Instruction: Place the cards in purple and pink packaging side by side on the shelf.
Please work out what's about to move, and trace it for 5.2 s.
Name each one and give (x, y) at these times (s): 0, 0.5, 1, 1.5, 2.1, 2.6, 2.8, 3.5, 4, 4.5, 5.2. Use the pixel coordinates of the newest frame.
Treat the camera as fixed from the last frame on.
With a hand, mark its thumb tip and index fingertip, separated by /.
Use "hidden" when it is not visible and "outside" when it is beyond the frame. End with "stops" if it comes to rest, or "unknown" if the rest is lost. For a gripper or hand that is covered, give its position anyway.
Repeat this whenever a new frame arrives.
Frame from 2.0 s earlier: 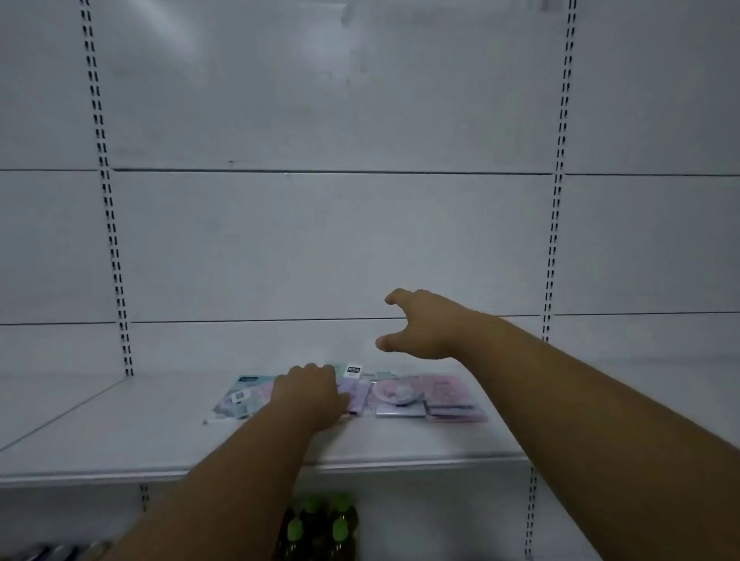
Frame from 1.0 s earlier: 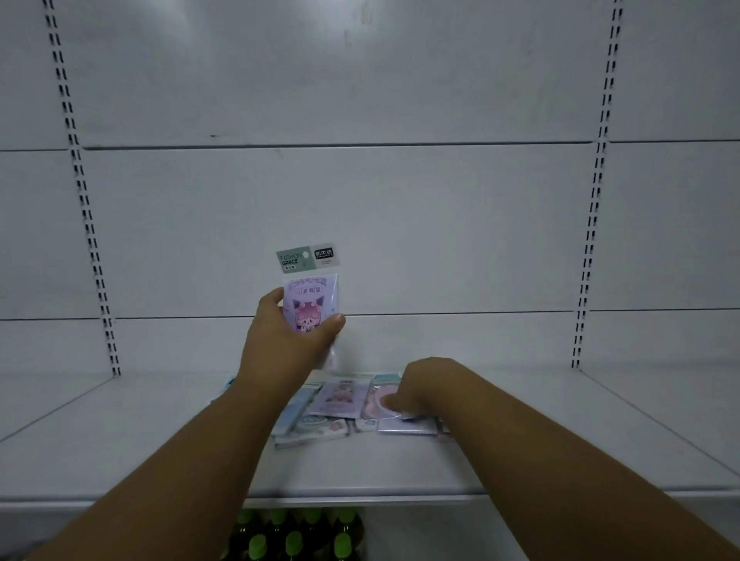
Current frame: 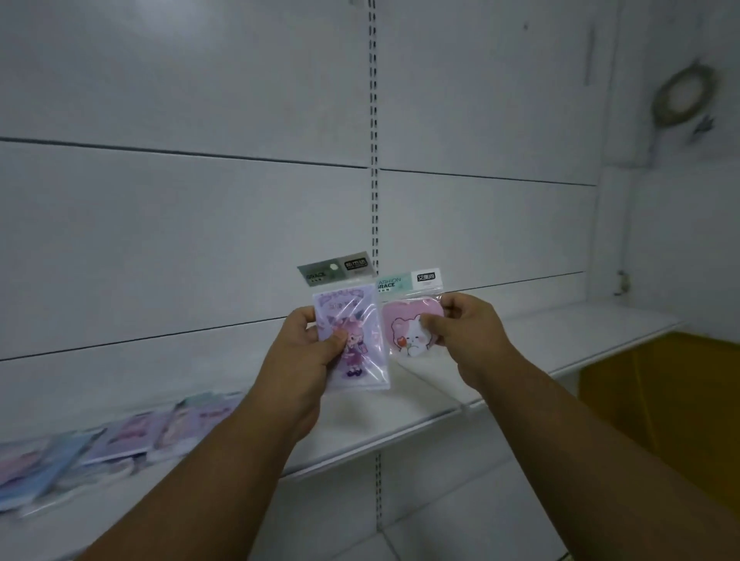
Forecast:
purple cartoon girl card pack: (349, 330) (472, 319) (450, 347) (451, 358) stops
round pink bear card pack: (410, 322) (547, 290) (514, 286) (519, 302) (526, 339) stops
purple cartoon character card pack: (127, 436) (127, 436) (127, 436) (127, 436) (127, 436) (127, 436) (127, 436) (127, 436) (169, 417) (130, 388) (179, 340)
rectangular pink cartoon card pack: (217, 414) (217, 414) (217, 414) (217, 414) (217, 414) (217, 414) (217, 414) (217, 414) (217, 414) (236, 412) (242, 355)
left hand: (340, 335)/(339, 317) (471, 318)/(473, 313) (446, 346)/(444, 347) (481, 293)/(484, 305) (504, 331)/(498, 334) (476, 320)/(466, 319) (429, 340)/(414, 338) (182, 410)/(159, 417) (172, 437)/(127, 419) (111, 386)/(98, 364) (164, 374)/(167, 357)
right hand: (424, 323)/(424, 315) (558, 289)/(557, 282) (522, 286)/(523, 284) (527, 299)/(524, 293) (534, 330)/(536, 324) (502, 289)/(498, 275) (463, 289)/(452, 268) (234, 349)/(235, 320) (195, 356)/(207, 334) (240, 401)/(267, 385) (286, 360)/(284, 356)

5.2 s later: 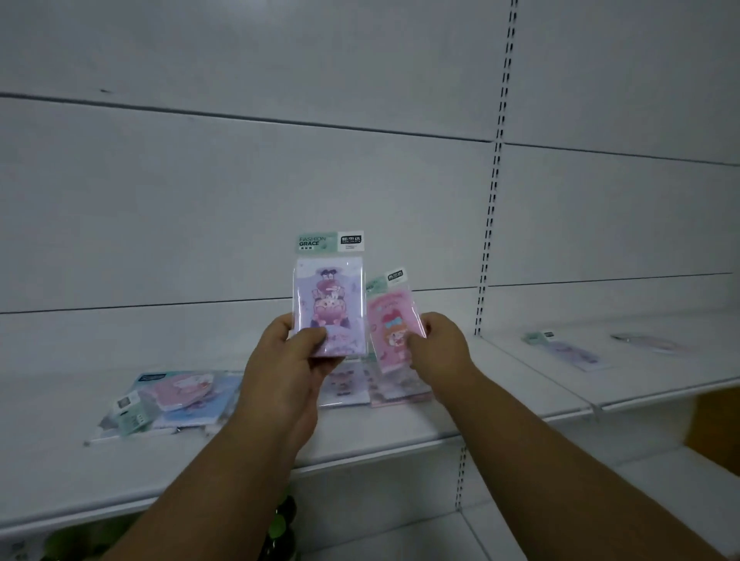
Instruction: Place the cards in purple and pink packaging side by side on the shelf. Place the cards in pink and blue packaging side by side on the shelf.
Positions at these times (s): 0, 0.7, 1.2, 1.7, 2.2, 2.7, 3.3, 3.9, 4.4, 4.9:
purple cartoon character card pack: (330, 303) (575, 299) (590, 315) (591, 341) (589, 354) stops
rectangular pink cartoon card pack: (393, 324) (576, 324) (577, 357) hidden hidden hidden hidden hidden hidden hidden
pink strawberry bear card pack: (179, 391) (179, 391) (179, 391) (179, 391) (179, 391) (179, 391) (158, 365) (133, 333) (75, 334) (366, 338)
blue cartoon girl card pack: (202, 407) (202, 407) (202, 407) (202, 407) (202, 407) (202, 407) (202, 407) (191, 401) (187, 351) (464, 306)
left hand: (321, 333)/(323, 318) (568, 325)/(561, 311) (583, 331)/(570, 322) (592, 344)/(566, 340) (532, 335)/(506, 333) (332, 380)/(310, 374) (215, 387)/(173, 383) (118, 328)/(107, 326) (56, 338)/(39, 329) (351, 332)/(348, 316)
right hand: (412, 334)/(408, 330) (600, 327)/(609, 326) (589, 337)/(615, 338) (570, 326)/(588, 326) (534, 300)/(523, 280) (379, 325)/(373, 290) (236, 330)/(248, 305) (182, 388)/(217, 389) (207, 359)/(199, 352) (478, 317)/(473, 303)

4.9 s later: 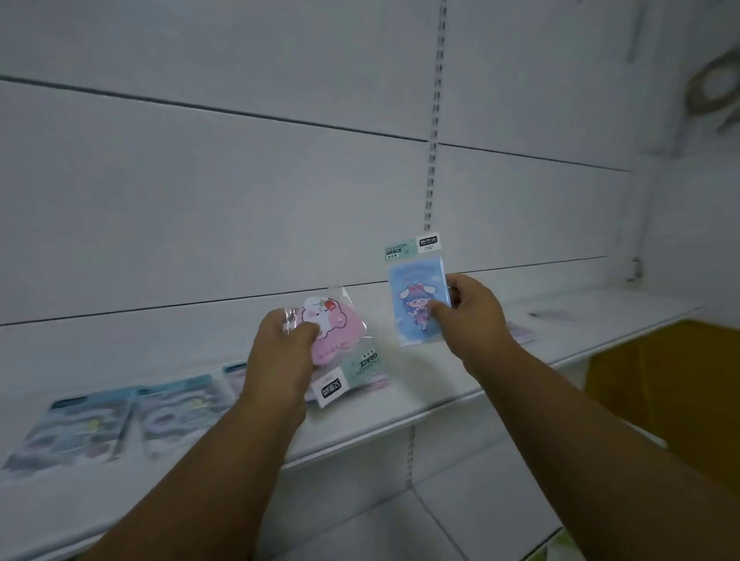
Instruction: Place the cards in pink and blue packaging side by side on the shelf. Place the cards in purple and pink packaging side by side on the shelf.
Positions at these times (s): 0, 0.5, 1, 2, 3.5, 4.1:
pink strawberry bear card pack: (330, 332) (508, 303) (501, 292) (608, 285) hidden hidden
blue cartoon girl card pack: (419, 295) (538, 298) (506, 321) (502, 327) stops
left hand: (313, 327)/(310, 312) (485, 295)/(482, 284) (476, 292)/(478, 285) (591, 291)/(586, 296) (428, 363)/(403, 359) (313, 380)/(276, 374)
right hand: (431, 304)/(426, 291) (553, 298)/(553, 295) (519, 315)/(520, 313) (604, 274)/(605, 273) (468, 300)/(448, 277) (321, 308)/(317, 292)

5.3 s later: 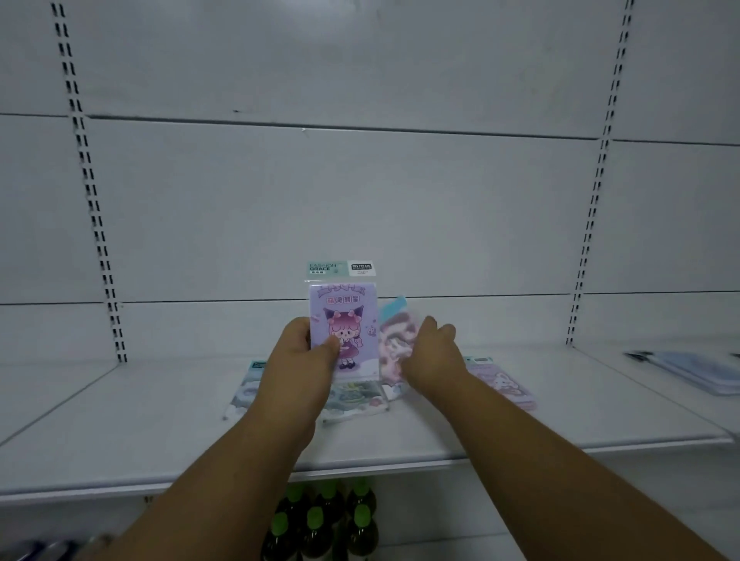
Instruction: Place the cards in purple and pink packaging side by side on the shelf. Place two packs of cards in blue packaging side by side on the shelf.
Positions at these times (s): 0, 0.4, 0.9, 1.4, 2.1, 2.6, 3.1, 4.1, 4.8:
purple cartoon girl card pack: (343, 326) (440, 327) (703, 333) (697, 359) (689, 362) stops
pink unicorn pack with teal header: (397, 344) (534, 278) outside outside outside outside outside stops
blue unicorn pack with teal header: (246, 391) (246, 391) (246, 391) (246, 391) (246, 391) (246, 391) (246, 391) (246, 391) (279, 377)
left hand: (330, 333)/(337, 325) (432, 335)/(432, 328) (722, 346)/(719, 338) (712, 360)/(692, 350) outside outside outside (530, 405)/(498, 397) (288, 377)/(258, 376)
right hand: (405, 362)/(423, 333) (563, 293)/(561, 289) outside outside outside outside outside (557, 328)/(536, 292) (353, 336)/(356, 308)

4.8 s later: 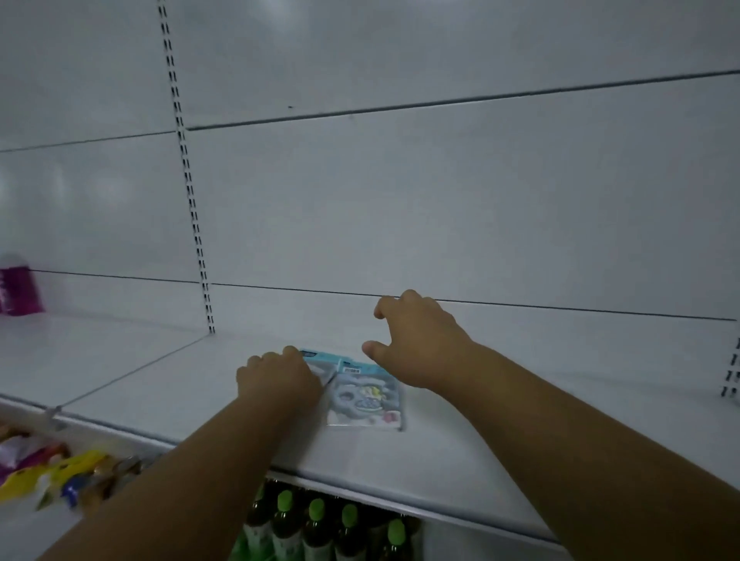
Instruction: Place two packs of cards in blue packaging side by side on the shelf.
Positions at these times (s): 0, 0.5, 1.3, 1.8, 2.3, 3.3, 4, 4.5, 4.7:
blue unicorn pack with teal header: (318, 368) (275, 327) (339, 307) outside outside outside outside outside outside
blue unicorn pack with teal header: (365, 397) (354, 395) (468, 312) outside hidden outside hidden hidden hidden
left hand: (313, 370)/(289, 364) (305, 339)/(276, 316) (358, 322)/(347, 304) outside outside outside outside outside outside
right hand: (362, 339)/(378, 309) (347, 371)/(385, 367) (483, 327)/(481, 320) unknown

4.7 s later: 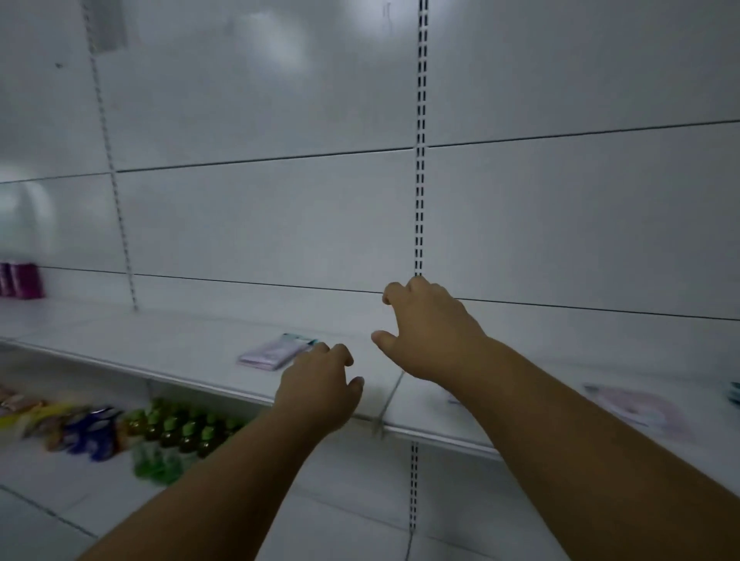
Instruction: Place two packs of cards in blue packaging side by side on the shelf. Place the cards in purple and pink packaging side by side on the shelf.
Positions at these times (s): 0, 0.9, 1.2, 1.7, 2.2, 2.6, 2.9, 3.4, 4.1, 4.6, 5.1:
purple cat card pack: (275, 350) (287, 353) (251, 298) (200, 290) (296, 300) (454, 328) (470, 362) (473, 378) stops
pink unicorn pack with teal header: hidden hidden (262, 350) (258, 338) (336, 290) (498, 292) (523, 298) (514, 300) outside outside outside
left hand: (366, 375)/(352, 356) (283, 358)/(265, 335) (252, 314)/(234, 291) (187, 294)/(179, 285) (274, 310)/(265, 297) (428, 343)/(431, 322) (453, 359)/(450, 358) (469, 278)/(479, 297) outside (734, 369)/(710, 359) (459, 344)/(451, 338)
right hand: (370, 329)/(383, 296) (280, 308)/(297, 293) (268, 331)/(289, 325) (239, 349)/(282, 333) (349, 311)/(356, 291) (519, 317)/(536, 295) (543, 323)/(561, 301) (537, 321)/(548, 300) outside outside (483, 303)/(494, 289)

